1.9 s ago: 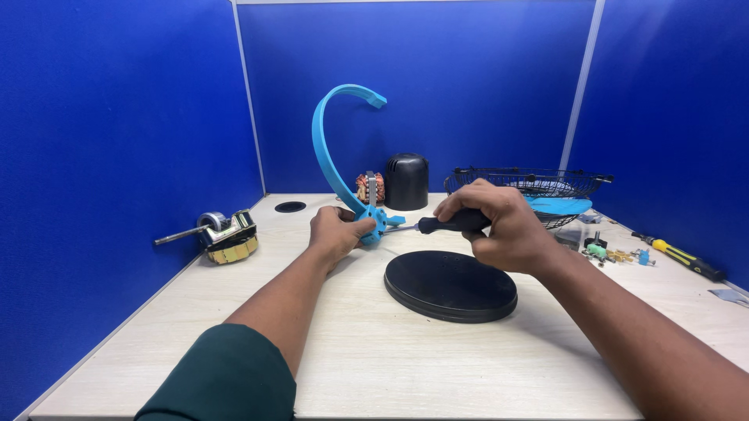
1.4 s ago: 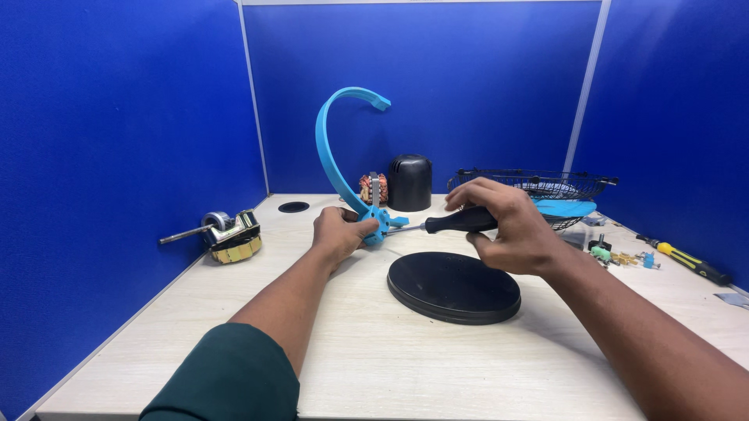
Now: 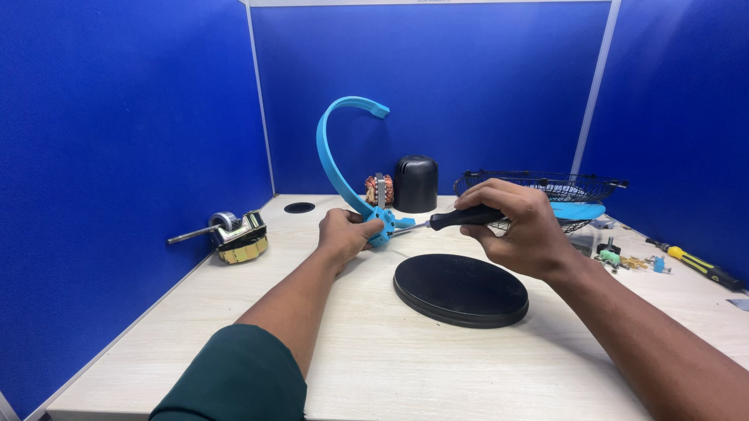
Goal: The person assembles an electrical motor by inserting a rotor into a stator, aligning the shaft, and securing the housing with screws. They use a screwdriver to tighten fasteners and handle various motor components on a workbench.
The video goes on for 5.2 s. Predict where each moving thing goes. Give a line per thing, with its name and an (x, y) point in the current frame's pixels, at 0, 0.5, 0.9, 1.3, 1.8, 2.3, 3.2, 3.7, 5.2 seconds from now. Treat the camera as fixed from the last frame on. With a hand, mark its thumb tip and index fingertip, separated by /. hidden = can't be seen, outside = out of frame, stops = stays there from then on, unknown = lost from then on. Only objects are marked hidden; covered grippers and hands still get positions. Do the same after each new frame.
curved blue plastic arm: (322, 140) (327, 141) (327, 139) (327, 138) (334, 132) (337, 132) (339, 131) (337, 133) (333, 134)
right hand: (464, 228)/(459, 210) (463, 223)/(466, 204) (465, 219)/(474, 195) (471, 221)/(470, 209) (469, 227)/(464, 215) (474, 222)/(471, 202) (482, 219)/(482, 203) (480, 225)/(477, 204) (476, 232)/(463, 207)

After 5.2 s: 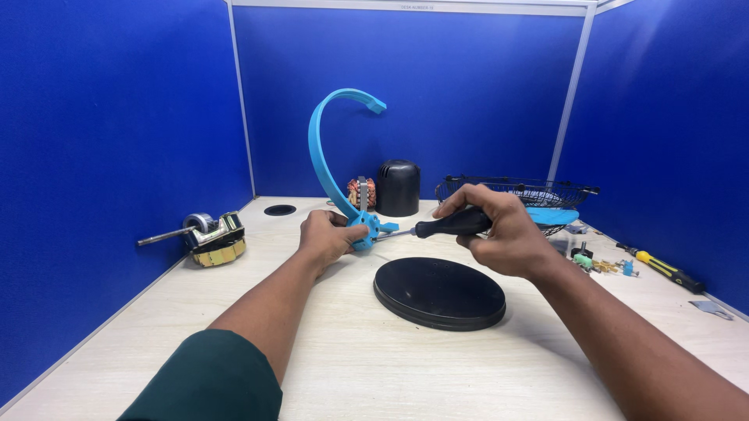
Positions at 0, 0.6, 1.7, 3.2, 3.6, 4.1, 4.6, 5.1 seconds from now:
right hand: (455, 236)/(442, 211) (454, 225)/(453, 197) (460, 228)/(460, 209) (460, 233)/(452, 208) (466, 236)/(451, 217) (454, 232)/(458, 197) (460, 220)/(466, 196) (464, 219)/(473, 192)

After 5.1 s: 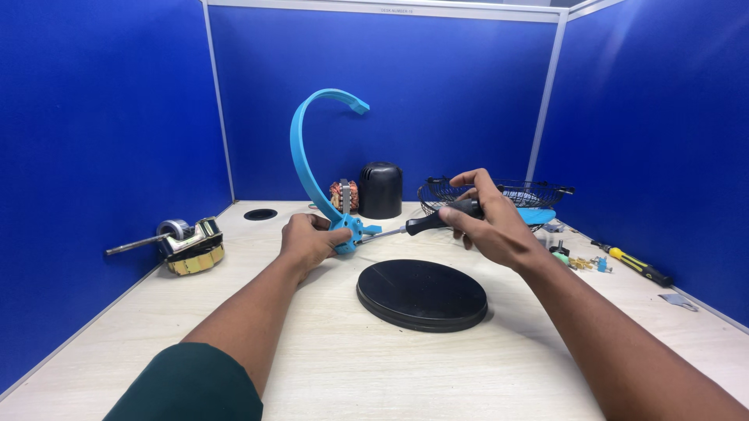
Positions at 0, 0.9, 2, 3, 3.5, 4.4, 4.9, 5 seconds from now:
right hand: (444, 218)/(452, 192) (446, 220)/(457, 197) (437, 226)/(443, 192) (441, 217)/(450, 191) (454, 205)/(459, 200) (466, 236)/(458, 198) (453, 220)/(458, 203) (462, 221)/(464, 204)

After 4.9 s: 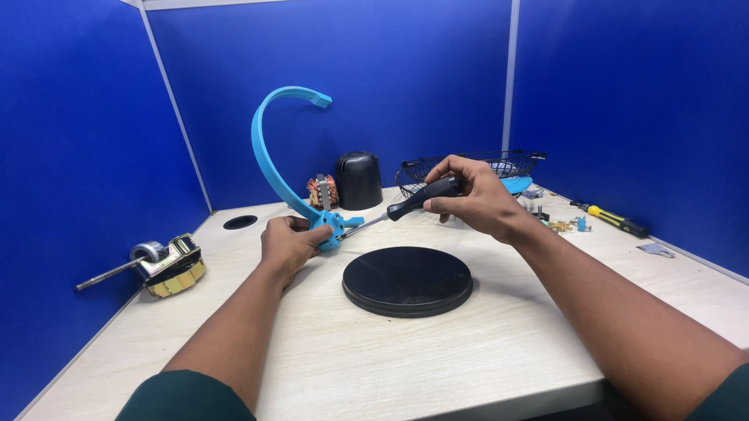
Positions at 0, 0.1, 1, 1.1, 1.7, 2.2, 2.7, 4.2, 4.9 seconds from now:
black-handled screwdriver: (410, 203) (416, 206) (420, 226) stops
right hand: (427, 204)/(430, 186) (436, 203)/(436, 187) (431, 232)/(437, 215) (424, 224)/(427, 211) (343, 243)/(348, 237) (350, 244)/(346, 237) stops

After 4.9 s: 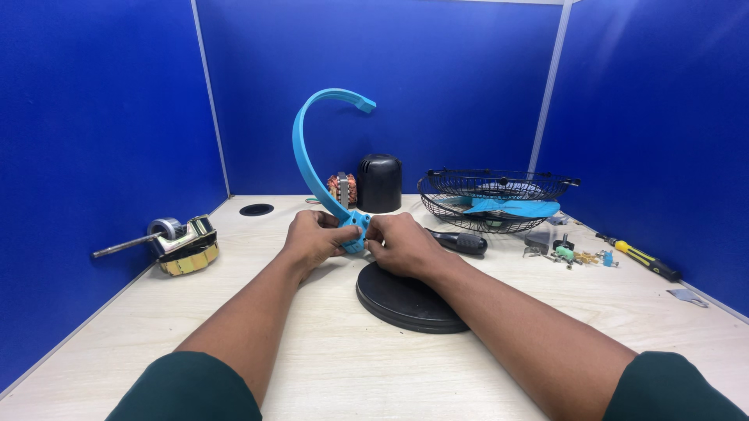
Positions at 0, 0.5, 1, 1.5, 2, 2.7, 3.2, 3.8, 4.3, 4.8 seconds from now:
black-handled screwdriver: (444, 239) (444, 239) (444, 239) (444, 239) (444, 239) hidden hidden (428, 236) (424, 220) (423, 225)
curved blue plastic arm: (298, 134) (304, 135) (301, 137) (298, 139) (302, 145) (300, 119) (331, 138) (300, 130) stops
blue plastic clamp half with screw holes: (360, 227) (362, 227) (362, 229) (362, 228) (358, 227) (381, 211) (382, 219) (355, 224) (347, 223) (350, 227)
blue plastic clamp half: (349, 223) (350, 225) (349, 225) (349, 224) (345, 221) (366, 207) (368, 221) (340, 223) (329, 224) (333, 227)
left hand: (357, 234)/(343, 228) (358, 236)/(343, 228) (356, 234)/(343, 228) (356, 234)/(344, 229) (352, 228)/(339, 225) (374, 214)/(362, 192) (378, 229)/(372, 207) (345, 228)/(342, 201) (338, 231)/(329, 200) (345, 237)/(335, 206)
right hand: (369, 246)/(370, 242) (367, 247)/(373, 244) (410, 241)/(405, 238) (471, 233)/(467, 233) (551, 254)/(552, 247) (366, 239)/(371, 196) (379, 231)/(380, 211) (439, 237)/(438, 221) (439, 220)/(436, 217) (431, 225)/(434, 219)

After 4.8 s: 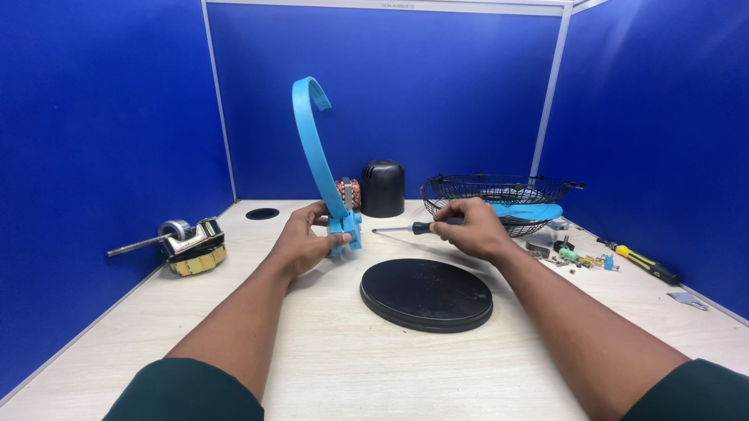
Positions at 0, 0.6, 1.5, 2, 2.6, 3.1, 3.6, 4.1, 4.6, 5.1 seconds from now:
black-handled screwdriver: (427, 228) (411, 230) (383, 233) stops
curved blue plastic arm: (307, 130) (340, 135) (282, 183) (261, 225) stops
blue plastic clamp half with screw holes: (355, 229) (380, 223) (399, 222) (397, 228) (393, 215) (388, 217) (382, 217) (377, 221) (452, 151) (501, 191)
blue plastic clamp half: (338, 229) (364, 230) (341, 246) (338, 244) (370, 229) (371, 226) (368, 227) (364, 215) (438, 159) (490, 192)
left hand: (350, 239)/(340, 208) (377, 236)/(371, 207) (344, 229)/(347, 231) (342, 224)/(328, 236) (376, 233)/(361, 202) (378, 233)/(363, 201) (377, 228)/(363, 203) (375, 219)/(364, 211) (374, 219)/(369, 226) (330, 185)/(365, 222)
right hand: (435, 228)/(438, 222) (374, 244)/(384, 209) (395, 237)/(402, 211) (393, 243)/(399, 214) (391, 231)/(396, 205) (387, 232)/(391, 209) (384, 227)/(389, 207) (370, 239)/(380, 216) (447, 169)/(466, 149) (512, 187)/(501, 179)

